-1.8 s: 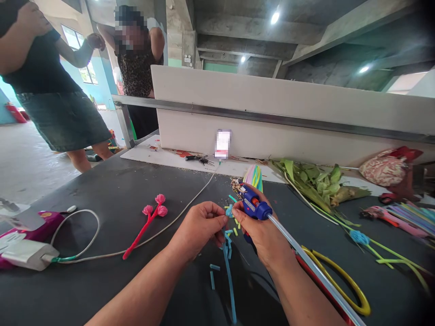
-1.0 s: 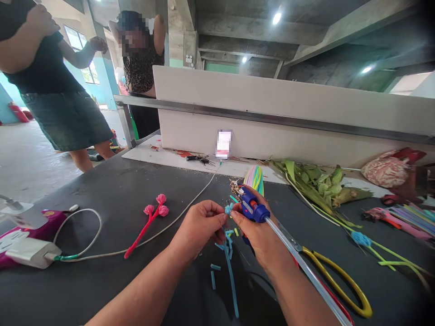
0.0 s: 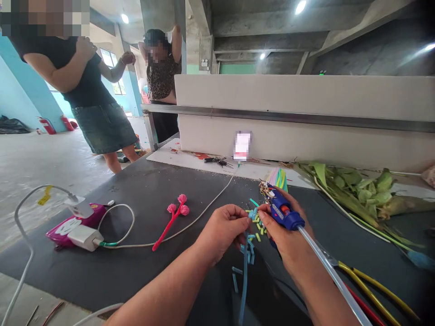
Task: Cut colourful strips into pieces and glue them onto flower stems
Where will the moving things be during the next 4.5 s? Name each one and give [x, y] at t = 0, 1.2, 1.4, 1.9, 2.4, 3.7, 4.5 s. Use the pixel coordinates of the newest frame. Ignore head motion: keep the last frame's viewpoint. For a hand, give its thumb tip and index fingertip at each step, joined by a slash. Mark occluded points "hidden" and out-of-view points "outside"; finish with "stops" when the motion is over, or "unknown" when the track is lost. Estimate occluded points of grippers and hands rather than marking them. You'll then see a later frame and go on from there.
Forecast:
blue hot glue gun: [281, 210] [286, 209] [297, 209] [295, 210] [282, 209] stops
long blue pipe-cleaner flower stem: [245, 270] [253, 272] [264, 252] [251, 260] [251, 265] [250, 270] [248, 271]
left hand: [253, 220]/[249, 221] [253, 214]/[250, 220] [252, 201]/[249, 206] [250, 212]/[246, 217] [253, 214]/[248, 220] [255, 217]/[252, 224] [256, 219]/[254, 224]
right hand: [261, 208]/[273, 189] [265, 209]/[279, 189] [272, 206]/[291, 189] [270, 205]/[288, 189] [263, 209]/[277, 190] [263, 213]/[282, 192] [262, 211]/[263, 210]

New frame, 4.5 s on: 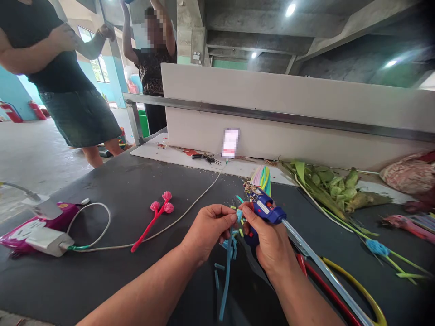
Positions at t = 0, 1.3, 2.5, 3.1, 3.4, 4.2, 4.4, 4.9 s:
blue hot glue gun: [264, 208] [259, 209] [261, 209] [272, 205] [283, 202] [229, 221] [228, 220] [226, 224]
long blue pipe-cleaner flower stem: [228, 266] [225, 262] [222, 259] [227, 260] [222, 257] [200, 235] [199, 232] [203, 232]
left hand: [238, 215]/[237, 220] [239, 214]/[236, 223] [242, 221]/[237, 220] [239, 218]/[237, 223] [237, 213]/[235, 222] [214, 194]/[209, 201] [213, 193]/[208, 199] [218, 195]/[214, 204]
right hand: [245, 207]/[246, 206] [243, 209]/[241, 207] [239, 208]/[242, 208] [255, 202]/[252, 201] [265, 199]/[276, 186] [232, 228]/[226, 209] [227, 227]/[222, 208] [226, 232]/[220, 210]

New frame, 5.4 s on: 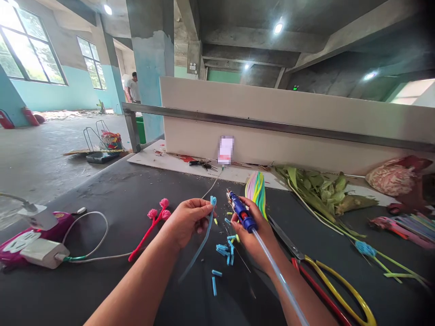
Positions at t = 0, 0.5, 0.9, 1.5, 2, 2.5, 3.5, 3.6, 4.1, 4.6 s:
blue hot glue gun: [241, 212] [252, 211] [247, 213] [256, 213] [256, 214] [266, 217] [263, 218] [264, 211] [267, 268] [279, 297]
long blue pipe-cleaner flower stem: [203, 243] [211, 256] [212, 264] [199, 261] [196, 246] [197, 246] stops
short blue pipe-cleaner piece: hidden hidden hidden [232, 222] [229, 222] [237, 231] [221, 205] [219, 206] [210, 196] [213, 201]
left hand: [218, 205]/[213, 213] [222, 215]/[220, 220] [222, 229]/[223, 228] [211, 227]/[213, 229] [204, 225]/[207, 220] [233, 227]/[234, 228] [220, 209]/[214, 214] [218, 208]/[213, 213] [212, 203]/[207, 206] [213, 207]/[210, 211]
right hand: [234, 222]/[235, 201] [237, 213]/[245, 197] [233, 218]/[239, 197] [238, 215]/[240, 213] [236, 217]/[240, 201] [242, 223]/[240, 221] [247, 212]/[239, 208] [243, 212]/[243, 203] [274, 274]/[261, 245] [292, 305]/[266, 275]

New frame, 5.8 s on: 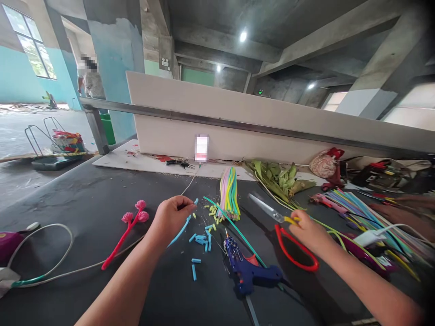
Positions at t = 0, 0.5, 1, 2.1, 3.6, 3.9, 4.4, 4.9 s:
scissors with red and yellow handles: [285, 230] [289, 268] [273, 272] [243, 269] [245, 278] [241, 279] [240, 273] [242, 271]
short blue pipe-cleaner piece: [196, 202] [206, 213] [210, 213] hidden hidden hidden hidden hidden
left hand: [196, 206]/[194, 210] [205, 217]/[201, 219] [212, 218]/[206, 218] [211, 230]/[208, 232] [194, 238]/[198, 242] [192, 240]/[196, 244] [187, 239]/[190, 243] [206, 229]/[206, 231]
right hand: [292, 228]/[286, 220] [297, 254]/[258, 254] [267, 296]/[250, 257] [229, 246]/[228, 266] [229, 252]/[224, 279] [220, 253]/[220, 279] [224, 252]/[223, 276] unknown

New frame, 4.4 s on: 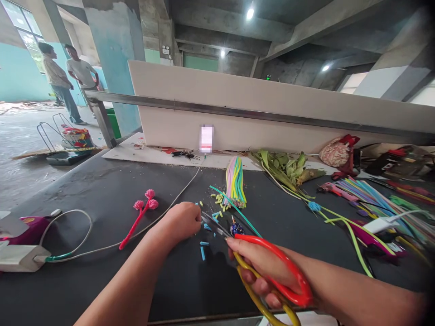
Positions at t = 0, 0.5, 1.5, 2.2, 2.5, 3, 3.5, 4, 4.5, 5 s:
scissors with red and yellow handles: [249, 252] [250, 251] [253, 249] [261, 251] [266, 256] [262, 262] [261, 260] [258, 259] [259, 260] [268, 255]
left hand: [196, 224]/[199, 228] [214, 216]/[214, 218] [206, 219]/[210, 223] [196, 219]/[203, 222] [203, 224]/[206, 228] [207, 219]/[207, 223] [211, 222]/[208, 225] [210, 221]/[209, 225] [202, 222]/[203, 229] [207, 226]/[209, 232]

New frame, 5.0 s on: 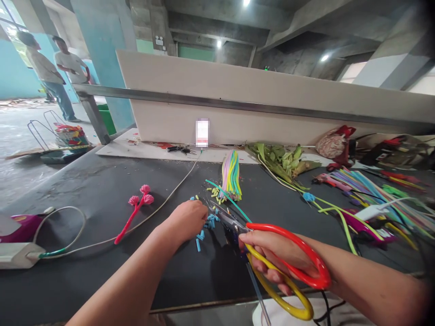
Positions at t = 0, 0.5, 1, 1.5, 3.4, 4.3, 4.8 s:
scissors with red and yellow handles: [260, 244] [252, 248] [246, 241] hidden [265, 246] [249, 249] [249, 248]
left hand: [201, 218]/[204, 224] [200, 213]/[203, 215] [200, 212]/[204, 215] [195, 223]/[202, 224] [206, 223]/[205, 228] [198, 215]/[201, 218] [199, 216]/[201, 220]
right hand: [242, 232]/[242, 248] [234, 242]/[248, 272] [229, 237]/[230, 250] unknown

